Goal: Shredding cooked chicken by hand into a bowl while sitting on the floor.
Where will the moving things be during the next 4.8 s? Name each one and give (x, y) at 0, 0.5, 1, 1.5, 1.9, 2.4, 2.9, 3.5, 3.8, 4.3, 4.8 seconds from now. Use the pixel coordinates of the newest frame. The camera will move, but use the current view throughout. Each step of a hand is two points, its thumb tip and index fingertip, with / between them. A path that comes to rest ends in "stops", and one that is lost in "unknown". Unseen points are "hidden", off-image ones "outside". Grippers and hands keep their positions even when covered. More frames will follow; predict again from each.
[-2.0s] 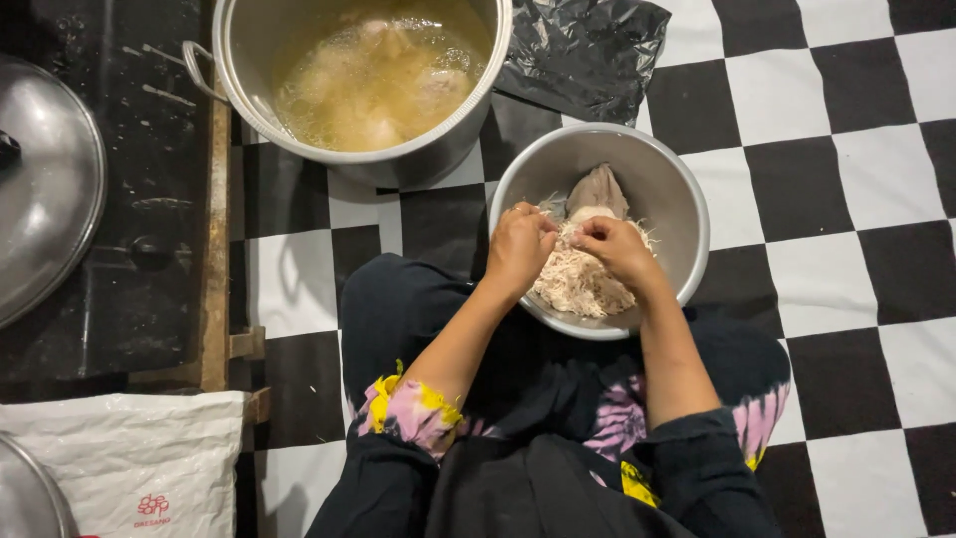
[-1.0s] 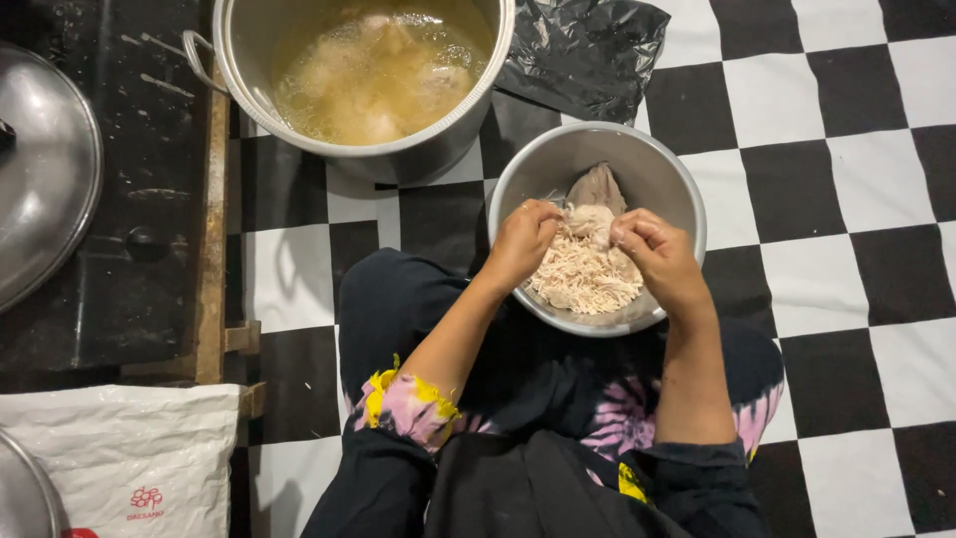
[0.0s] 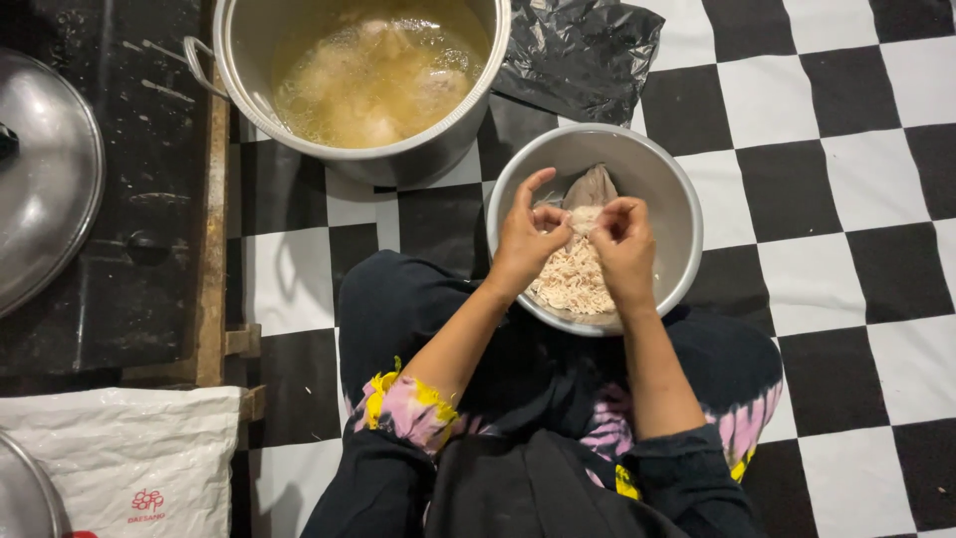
left hand: (567, 226)/(546, 169) (574, 235)/(554, 174) (577, 236)/(559, 170) (581, 238)/(561, 170) (585, 241)/(564, 171) (582, 242)/(561, 171) (579, 239)/(556, 169) (581, 238)/(557, 170) (580, 236)/(554, 169) (580, 243)/(578, 170) (576, 239)/(572, 161)
right hand: (596, 233)/(607, 211) (588, 238)/(597, 221) (592, 234)/(602, 217) (601, 238)/(600, 222) (586, 246)/(600, 223) (585, 241)/(601, 222) (585, 241)/(598, 227) (582, 241)/(601, 228) (616, 239)/(615, 222) (592, 243)/(602, 223) (589, 243)/(601, 222)

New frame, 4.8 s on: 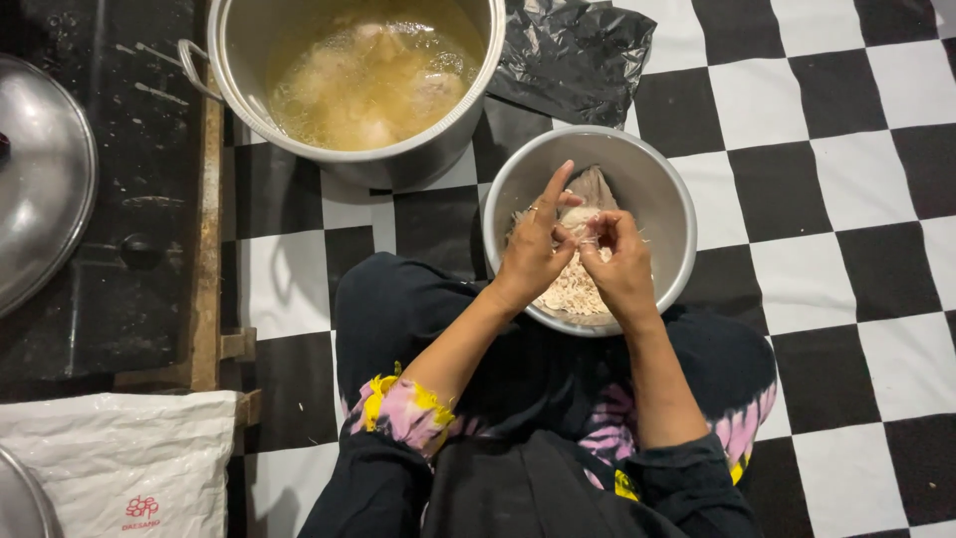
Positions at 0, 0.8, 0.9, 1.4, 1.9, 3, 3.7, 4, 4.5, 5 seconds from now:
left hand: (569, 242)/(565, 164) (562, 229)/(568, 200) (564, 228)/(568, 203) (589, 249)/(589, 194) (587, 245)/(577, 172) (602, 248)/(600, 210) (598, 247)/(593, 198) (599, 239)/(590, 192) (594, 246)/(586, 181) (595, 245)/(587, 180)
right hand: (582, 246)/(593, 224) (610, 280)/(606, 270) (615, 285)/(611, 268) (597, 250)/(605, 231) (596, 241)/(618, 222) (635, 217)/(649, 210) (619, 250)/(632, 219) (645, 253)/(652, 212) (638, 246)/(639, 228) (625, 250)/(626, 227)

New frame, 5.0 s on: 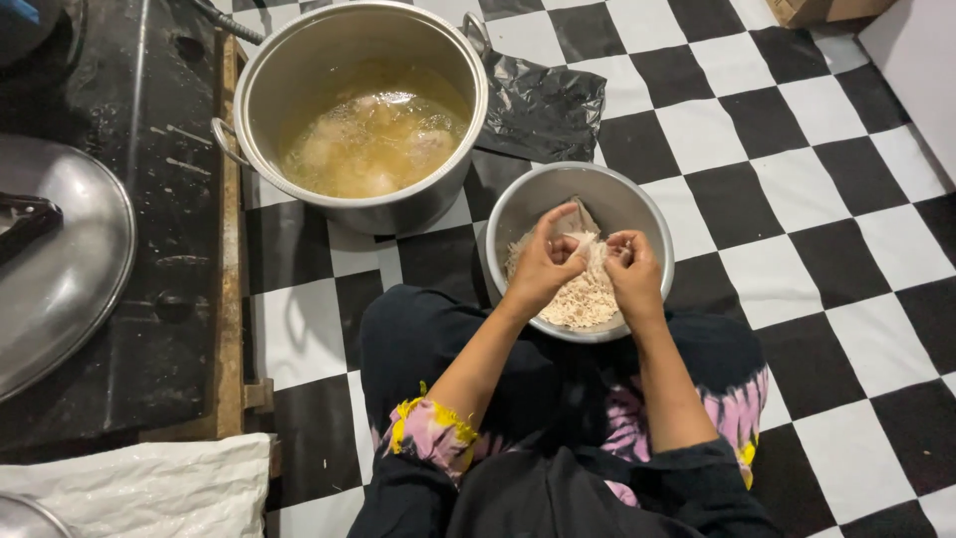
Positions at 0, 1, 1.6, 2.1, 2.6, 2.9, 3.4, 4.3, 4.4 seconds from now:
right hand: (611, 264)/(609, 244) (598, 263)/(604, 242) (597, 264)/(603, 241) (594, 265)/(602, 246) (590, 267)/(602, 245) (606, 261)/(614, 239) (603, 257)/(605, 243) (591, 266)/(598, 242) (600, 256)/(606, 231)

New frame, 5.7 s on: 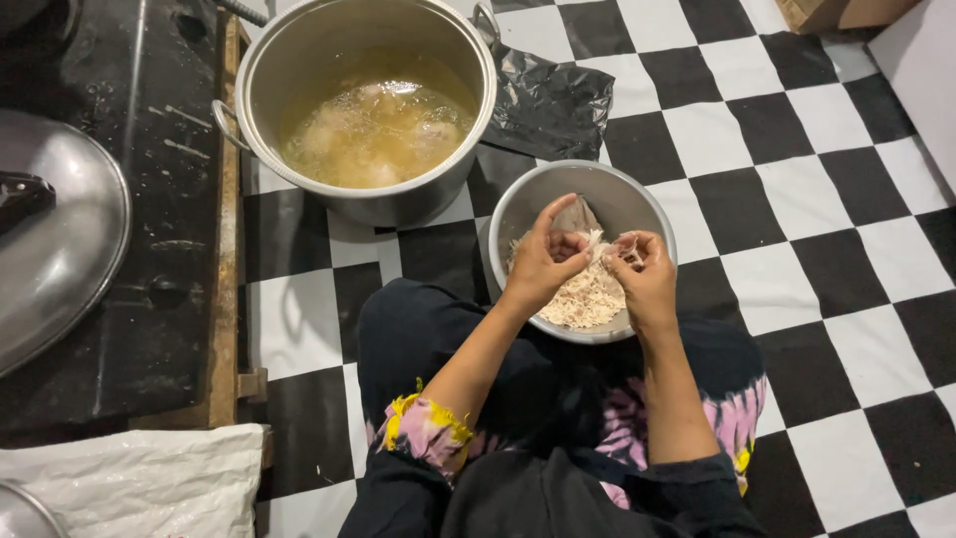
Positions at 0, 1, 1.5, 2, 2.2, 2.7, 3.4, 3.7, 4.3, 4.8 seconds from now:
small chunk of chicken meat: (596, 247) (592, 243) (599, 246) (592, 249) (596, 252) (594, 255) (594, 261) (602, 253) (596, 262) (588, 266)
left hand: (588, 260)/(569, 196) (583, 247)/(567, 196) (588, 260)/(572, 197) (587, 259)/(565, 194) (589, 265)/(572, 197) (586, 264)/(592, 203) (584, 273)/(586, 243) (581, 261)/(589, 229) (587, 274)/(580, 251) (584, 275)/(574, 234)
right hand: (607, 262)/(625, 241) (614, 267)/(610, 253) (595, 259)/(614, 235) (592, 258)/(605, 246) (602, 259)/(610, 245) (597, 261)/(599, 241) (614, 274)/(611, 260) (629, 262)/(623, 248) (607, 272)/(602, 262) (596, 270)/(593, 259)

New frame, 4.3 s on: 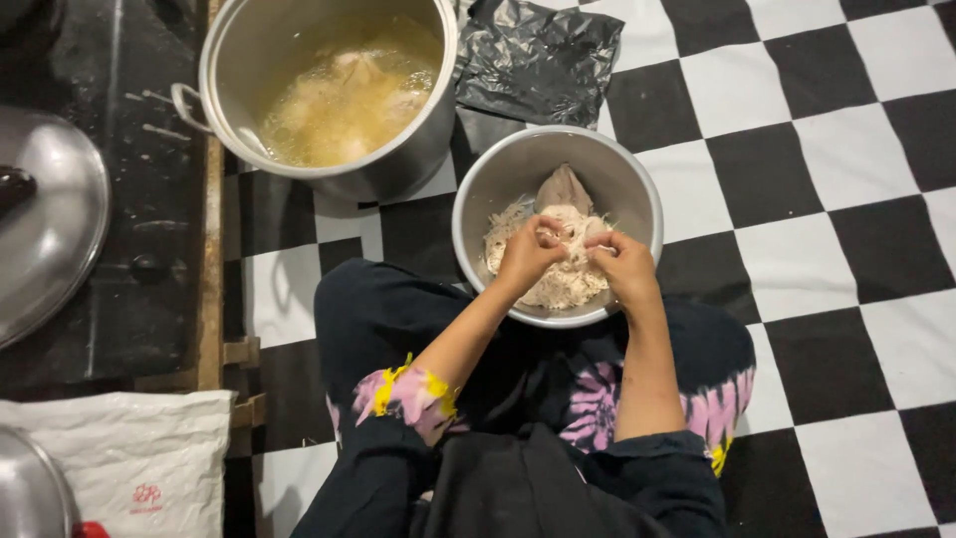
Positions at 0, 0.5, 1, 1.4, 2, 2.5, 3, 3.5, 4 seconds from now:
small chunk of chicken meat: (577, 244) (555, 251) (547, 250) (575, 239) (555, 242) (550, 251) (553, 252) (547, 254) (545, 254)
left hand: (564, 257)/(559, 232) (544, 262)/(536, 217) (539, 259)/(539, 213) (519, 251)/(524, 201) (541, 248)/(523, 218) (543, 257)/(522, 213) (540, 263)/(516, 209) stops
right hand: (589, 255)/(586, 244) (568, 254)/(567, 242) (544, 265)/(548, 252) (576, 244)/(578, 235) (575, 233)/(569, 236) (558, 258)/(566, 232) (569, 254)/(570, 235) (552, 258)/(559, 238) (544, 260)/(559, 238)

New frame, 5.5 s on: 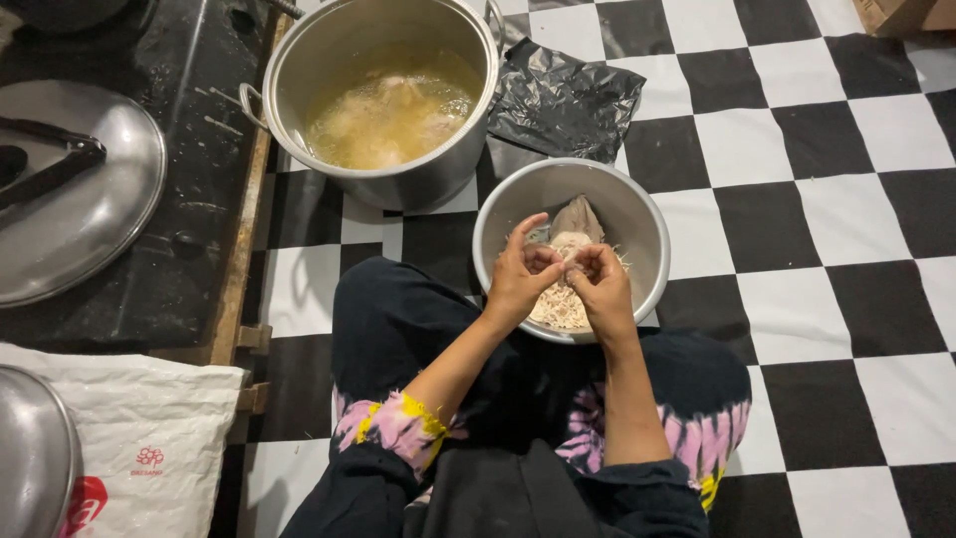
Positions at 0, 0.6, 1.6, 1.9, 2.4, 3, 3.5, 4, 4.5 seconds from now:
large cooked chicken piece: (575, 224) (575, 224) (575, 224) (575, 224) (575, 224) (575, 224) (575, 224) (590, 225) (598, 226)
left hand: (562, 269)/(541, 213) (562, 270)/(540, 216) (572, 277)/(574, 244) (562, 274)/(555, 220) (572, 268)/(560, 210) (567, 260)/(563, 253) (559, 236)/(563, 241) (568, 230)/(570, 238) (576, 234)/(581, 237)
right hand: (568, 275)/(573, 256) (594, 271)/(590, 255) (594, 266)/(609, 255) (579, 273)/(595, 248) (587, 264)/(599, 240) (595, 248)/(594, 236) (621, 259)/(605, 253) (626, 283)/(640, 263) (625, 273)/(647, 251)

